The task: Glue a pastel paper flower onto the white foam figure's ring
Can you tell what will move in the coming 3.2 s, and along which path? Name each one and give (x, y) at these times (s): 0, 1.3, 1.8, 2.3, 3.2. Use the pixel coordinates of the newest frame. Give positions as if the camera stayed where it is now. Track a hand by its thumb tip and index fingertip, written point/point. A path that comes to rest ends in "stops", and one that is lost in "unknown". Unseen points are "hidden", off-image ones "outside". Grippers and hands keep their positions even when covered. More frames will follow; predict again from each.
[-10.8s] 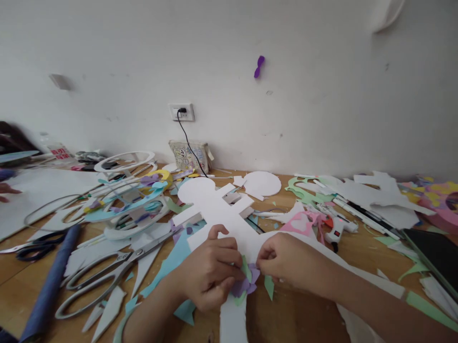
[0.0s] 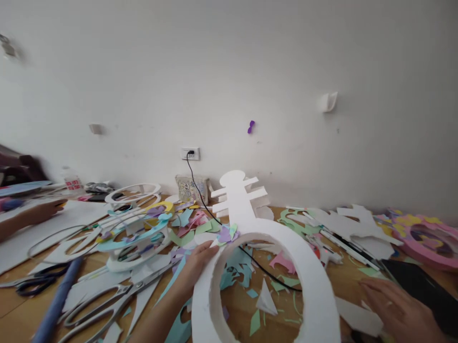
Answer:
white foam figure with ring: (248, 227) (252, 201) (259, 180) (255, 181) (262, 177)
purple and green paper flower: (228, 233) (234, 209) (247, 185) (243, 185) (250, 183)
left hand: (221, 246)/(221, 253) (220, 213)/(219, 225) (235, 196)/(232, 192) (232, 205)/(231, 201) (230, 204)/(227, 202)
right hand: (374, 299)/(363, 294) (317, 271)/(306, 256) (284, 215)/(285, 217) (305, 226)/(303, 218) (392, 278)/(384, 279)

